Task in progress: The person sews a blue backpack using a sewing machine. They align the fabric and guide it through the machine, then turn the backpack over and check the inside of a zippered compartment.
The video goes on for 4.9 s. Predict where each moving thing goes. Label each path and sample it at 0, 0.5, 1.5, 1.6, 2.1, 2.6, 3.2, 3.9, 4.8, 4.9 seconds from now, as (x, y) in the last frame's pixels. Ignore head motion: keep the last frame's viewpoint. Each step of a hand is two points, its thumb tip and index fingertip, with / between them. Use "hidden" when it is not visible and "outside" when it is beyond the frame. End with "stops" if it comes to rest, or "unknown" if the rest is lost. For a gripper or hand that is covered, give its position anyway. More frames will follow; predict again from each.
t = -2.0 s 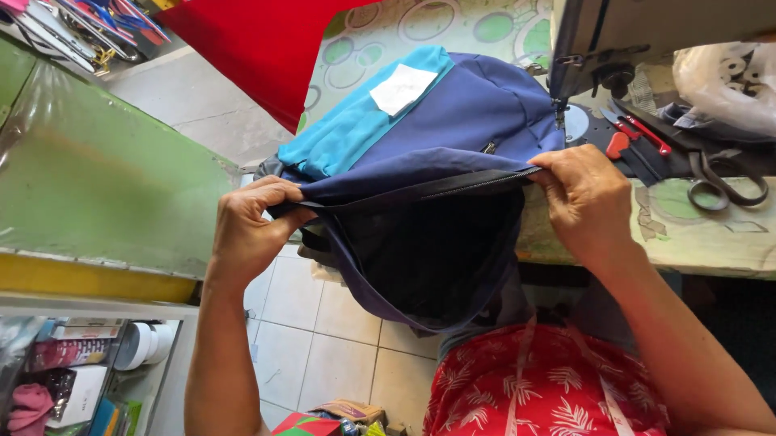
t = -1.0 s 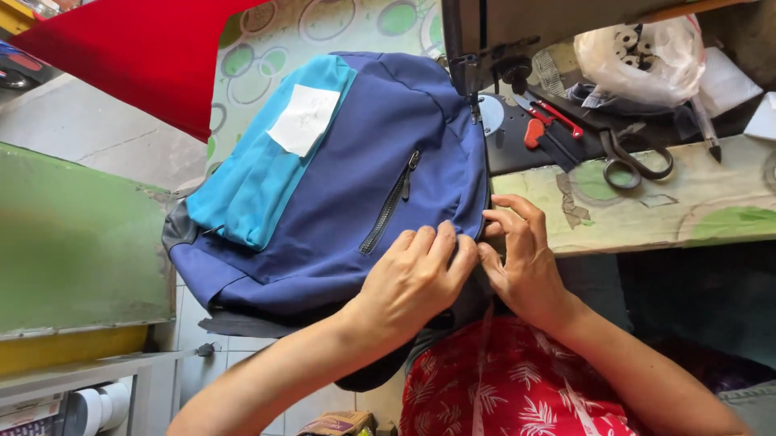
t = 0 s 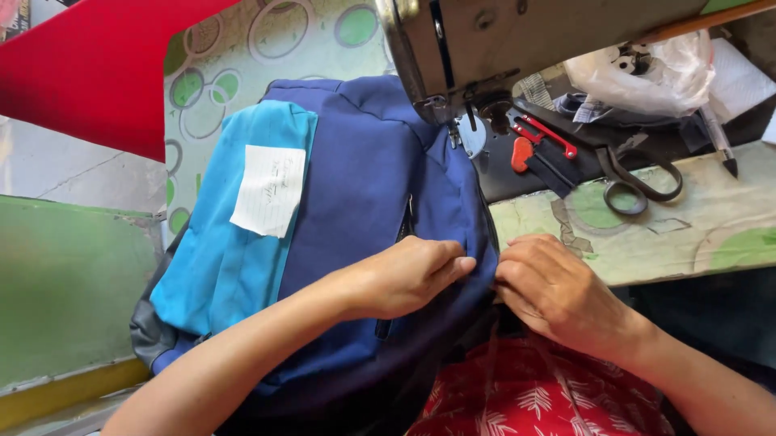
blue backpack with turquoise pocket: (327, 236) (324, 230) (326, 227) (327, 225) (324, 222) stops
left hand: (465, 260)/(449, 278) (464, 236)/(468, 215) (458, 203)/(457, 196) (450, 194)/(450, 204) (446, 207)/(457, 205) (455, 199)/(452, 195) (446, 203)/(470, 200) (455, 212)/(473, 208) (458, 207)/(459, 218) (453, 208)/(469, 215)
right hand: (491, 281)/(494, 273) (495, 278)/(481, 260) (490, 279)/(491, 248) (489, 282)/(490, 251) (491, 172)/(473, 166) (507, 198)/(474, 194) (507, 167)/(465, 167) (504, 172)/(476, 182) (473, 177)/(472, 172) (469, 175)/(469, 172)

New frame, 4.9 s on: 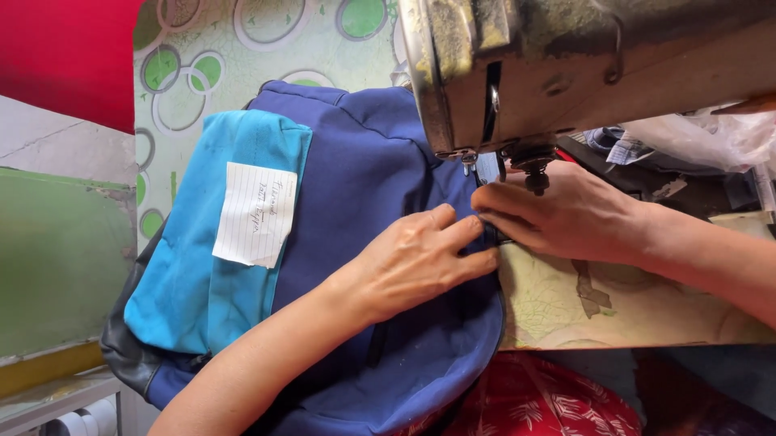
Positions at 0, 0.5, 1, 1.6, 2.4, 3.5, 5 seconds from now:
left hand: (467, 247)/(485, 258) (473, 245)/(493, 260) (453, 262)/(469, 272) (479, 270)/(469, 275) (459, 240)/(457, 221) (461, 209)/(458, 211) (450, 200)/(459, 222)
right hand: (487, 209)/(488, 207) (493, 207)/(489, 206) (497, 191)/(488, 199) (508, 185)/(488, 198) (486, 202)/(481, 204) (476, 190)/(491, 199) (510, 211)/(489, 203)

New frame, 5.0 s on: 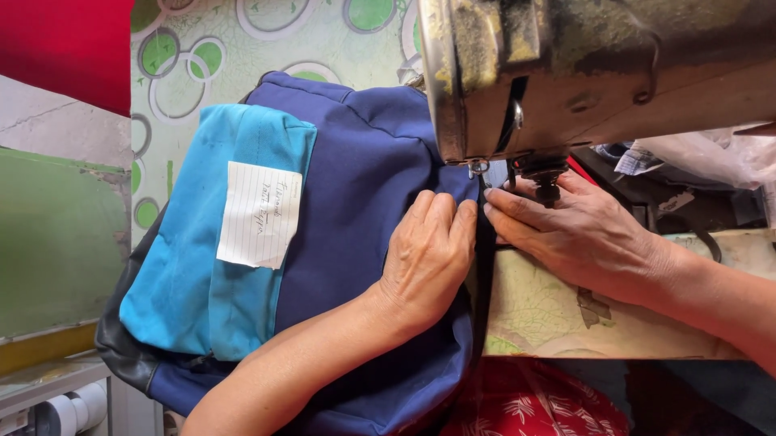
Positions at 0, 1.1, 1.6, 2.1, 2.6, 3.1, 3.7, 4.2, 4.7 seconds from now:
left hand: (452, 208)/(460, 229) (473, 209)/(473, 224) (478, 210)/(477, 222) (488, 250)/(480, 219) (487, 239)/(475, 222) (484, 240)/(471, 228) (483, 229)/(469, 222) (476, 221)/(466, 213) (471, 208)/(471, 209)

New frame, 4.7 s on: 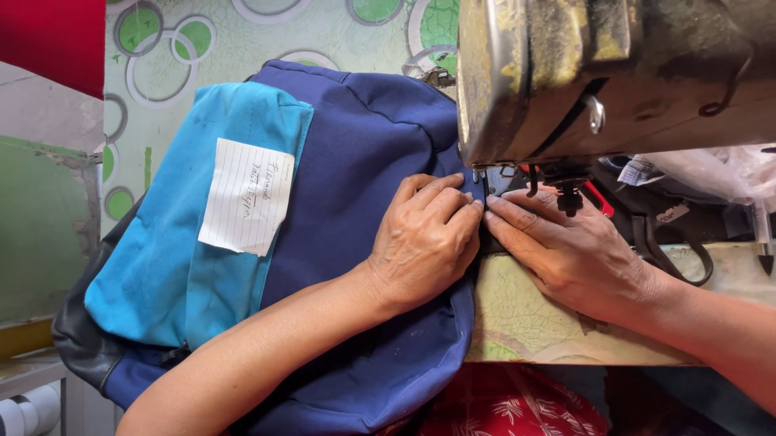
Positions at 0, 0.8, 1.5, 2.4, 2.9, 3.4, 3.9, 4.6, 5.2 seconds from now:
left hand: (478, 213)/(477, 213) (473, 215)/(473, 220) (473, 201)/(468, 217) (430, 278)/(449, 269) (440, 273)/(455, 258) (440, 237)/(447, 234) (479, 228)/(464, 219) (460, 220)/(461, 223) (460, 219)/(460, 227)
right hand: (522, 234)/(489, 218) (514, 232)/(491, 218) (525, 217)/(494, 207) (514, 229)/(497, 233) (515, 202)/(481, 203) (480, 220)/(479, 225) (479, 221)/(480, 232) (497, 202)/(486, 207) (493, 257)/(484, 243)

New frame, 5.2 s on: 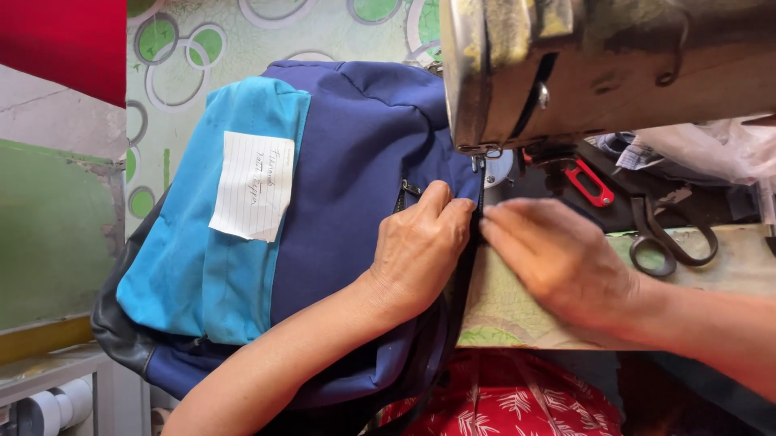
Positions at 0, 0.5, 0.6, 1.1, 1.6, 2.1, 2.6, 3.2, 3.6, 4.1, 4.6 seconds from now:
left hand: (461, 207)/(462, 215) (469, 211)/(467, 214) (470, 212)/(465, 216) (471, 193)/(461, 226) (475, 194)/(466, 225) (481, 197)/(471, 223) (481, 195)/(468, 226) (480, 191)/(463, 224) (476, 183)/(462, 214) (471, 188)/(460, 207) (470, 192)/(464, 205)
right hand: (494, 243)/(486, 230) (497, 252)/(481, 234) (498, 233)/(477, 216) (498, 234)/(489, 210) (512, 224)/(495, 210) (509, 226)/(490, 210) (498, 224)/(491, 202) (494, 216)/(488, 199) (494, 214)/(486, 192) (510, 211)/(492, 201) (502, 231)/(488, 211)

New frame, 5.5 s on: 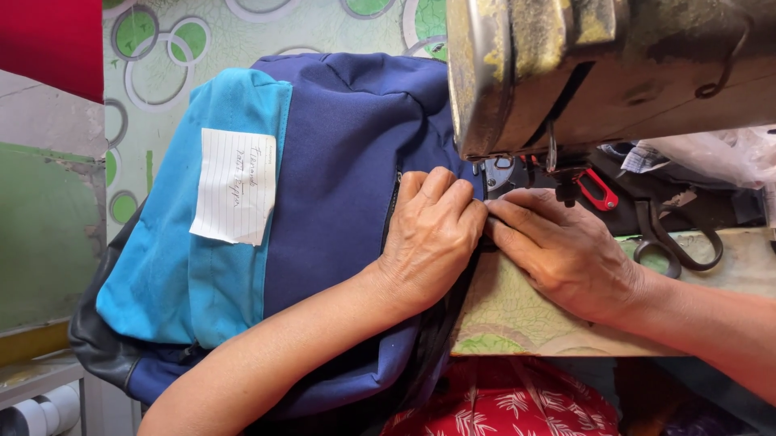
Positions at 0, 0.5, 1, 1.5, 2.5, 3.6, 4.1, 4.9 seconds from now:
blue backpack with turquoise pocket: (296, 226) (292, 228) (293, 226) (293, 226) (350, 260) (317, 241) (308, 242) (307, 244)
left hand: (471, 192)/(463, 229) (474, 217)/(471, 221) (472, 211)/(471, 217) (471, 193)/(468, 208) (425, 337)/(432, 292) (476, 232)/(480, 235) (462, 234)/(476, 234) (473, 247)/(469, 207)
right hand: (501, 231)/(491, 223) (493, 218)/(483, 197) (503, 213)/(484, 195) (504, 204)/(486, 183) (530, 259)/(525, 276) (519, 254)/(490, 255) (501, 200)/(485, 198) (482, 202)/(480, 200)

